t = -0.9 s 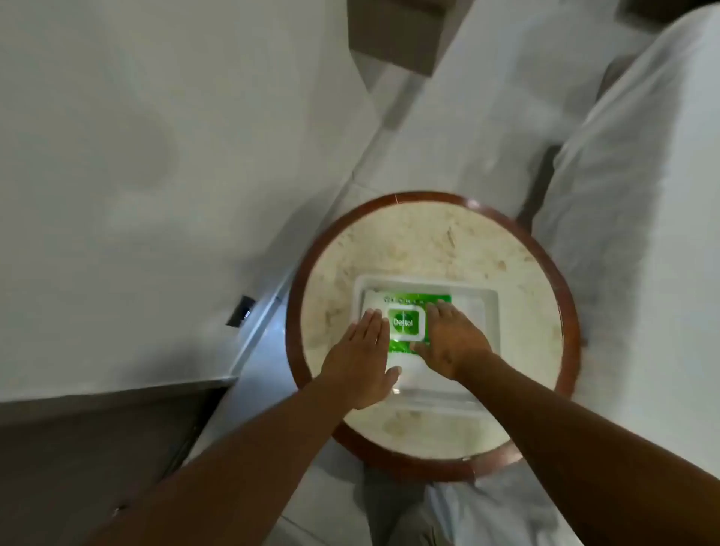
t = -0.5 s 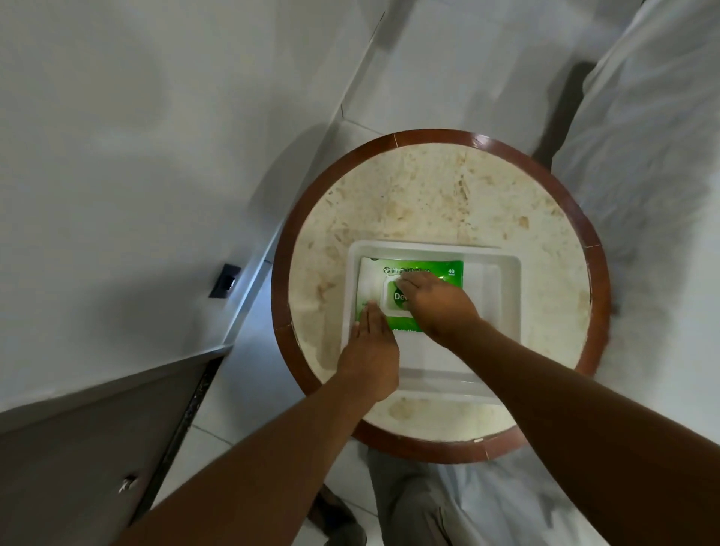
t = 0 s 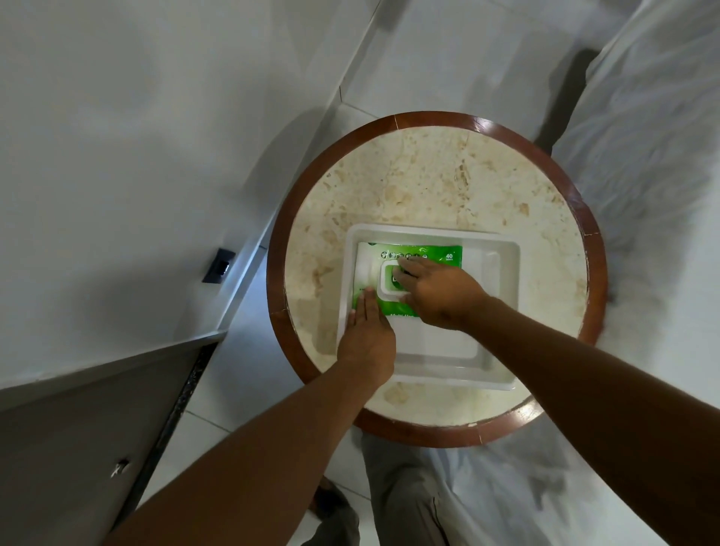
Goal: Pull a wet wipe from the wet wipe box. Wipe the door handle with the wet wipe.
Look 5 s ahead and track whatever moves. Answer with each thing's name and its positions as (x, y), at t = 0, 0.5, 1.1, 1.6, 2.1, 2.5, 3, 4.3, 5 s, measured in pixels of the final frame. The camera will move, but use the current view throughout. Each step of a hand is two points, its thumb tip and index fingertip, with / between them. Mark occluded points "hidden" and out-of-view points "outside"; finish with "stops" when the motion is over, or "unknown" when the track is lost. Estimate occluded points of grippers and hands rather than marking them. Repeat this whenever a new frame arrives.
white wet wipe: hidden (401, 281) (403, 272) (245, 365) hidden hidden hidden hidden hidden
left hand: (379, 350)/(370, 293) (376, 345)/(371, 293) (380, 343)/(370, 294) (217, 385)/(205, 343) unknown
right hand: (402, 294)/(400, 273) (401, 304)/(411, 285) (426, 262)/(426, 269) (279, 335)/(259, 329) unknown

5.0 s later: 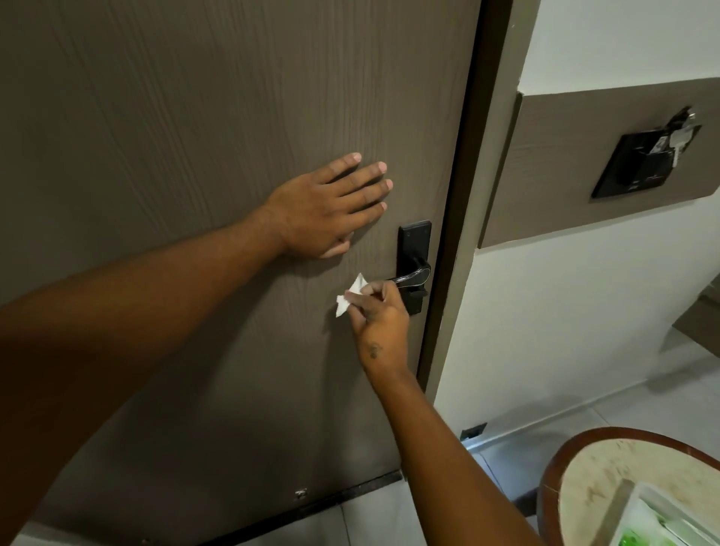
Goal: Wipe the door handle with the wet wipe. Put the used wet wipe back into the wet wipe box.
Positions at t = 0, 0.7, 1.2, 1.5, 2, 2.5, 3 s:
white wet wipe: (352, 295) (383, 291) (428, 269) (354, 292) (545, 294) outside outside
left hand: (356, 228)/(381, 190) (354, 228)/(379, 191) (356, 231)/(380, 193) (355, 235)/(381, 196) (554, 311)/(542, 294) outside outside
right hand: (360, 297)/(364, 294) (381, 298)/(383, 285) (429, 274)/(430, 263) (362, 301)/(361, 288) (548, 320)/(556, 300) outside outside

